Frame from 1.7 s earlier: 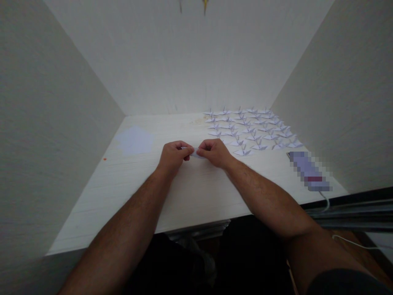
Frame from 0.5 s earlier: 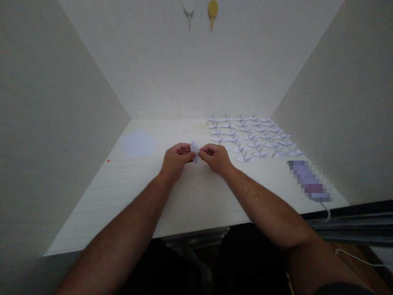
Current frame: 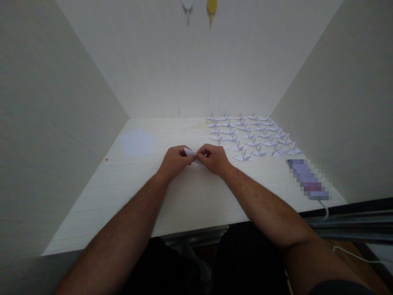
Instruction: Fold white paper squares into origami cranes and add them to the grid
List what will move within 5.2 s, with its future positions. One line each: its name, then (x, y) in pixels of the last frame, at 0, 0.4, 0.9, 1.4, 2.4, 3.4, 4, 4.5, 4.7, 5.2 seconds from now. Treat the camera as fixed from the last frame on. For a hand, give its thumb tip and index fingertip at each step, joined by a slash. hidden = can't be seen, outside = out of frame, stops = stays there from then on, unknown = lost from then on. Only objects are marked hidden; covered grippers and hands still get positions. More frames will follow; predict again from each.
left hand: (195, 157)/(194, 158) (196, 154)/(195, 157) (197, 152)/(194, 156) (196, 149)/(194, 150) (196, 153)/(194, 153) (197, 153)/(193, 152) (195, 152)/(193, 153) (195, 151)/(192, 151) stops

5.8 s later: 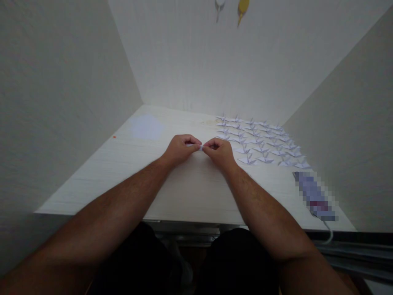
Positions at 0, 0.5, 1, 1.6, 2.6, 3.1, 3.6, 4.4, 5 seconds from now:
partly folded white paper crane: (201, 147) (200, 148) (203, 145) (204, 141) (204, 143) (205, 142) stops
right hand: (203, 147)/(204, 148) (200, 148)/(203, 150) (207, 143)/(207, 138) (202, 144)/(204, 145) (206, 143)/(207, 142) (205, 144)/(208, 141) (205, 145)/(207, 146) stops

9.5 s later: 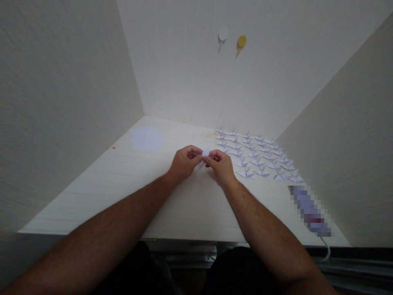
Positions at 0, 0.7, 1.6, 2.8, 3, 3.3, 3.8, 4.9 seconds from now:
right hand: (202, 157)/(207, 158) (203, 158)/(208, 158) (202, 159)/(207, 161) (202, 159)/(204, 164) (201, 159)/(203, 164) (202, 161)/(203, 166) stops

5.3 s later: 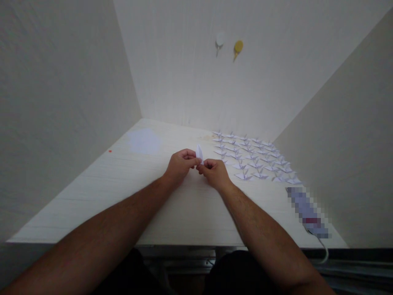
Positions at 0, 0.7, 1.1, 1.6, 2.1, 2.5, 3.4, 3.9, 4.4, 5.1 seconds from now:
right hand: (198, 166)/(200, 173) (203, 161)/(206, 159) (202, 162)/(206, 161) (202, 162)/(205, 160) (203, 164)/(205, 162) (203, 166)/(205, 164) stops

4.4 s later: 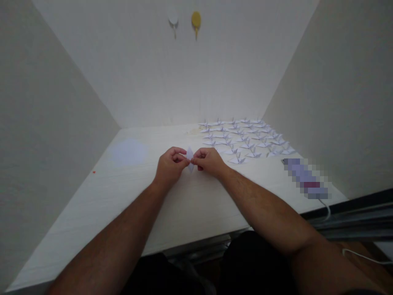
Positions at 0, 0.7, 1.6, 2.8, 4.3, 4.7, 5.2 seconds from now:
partly folded white paper crane: (190, 158) (191, 158) (191, 155) (192, 160) (191, 165) (190, 166) (185, 165)

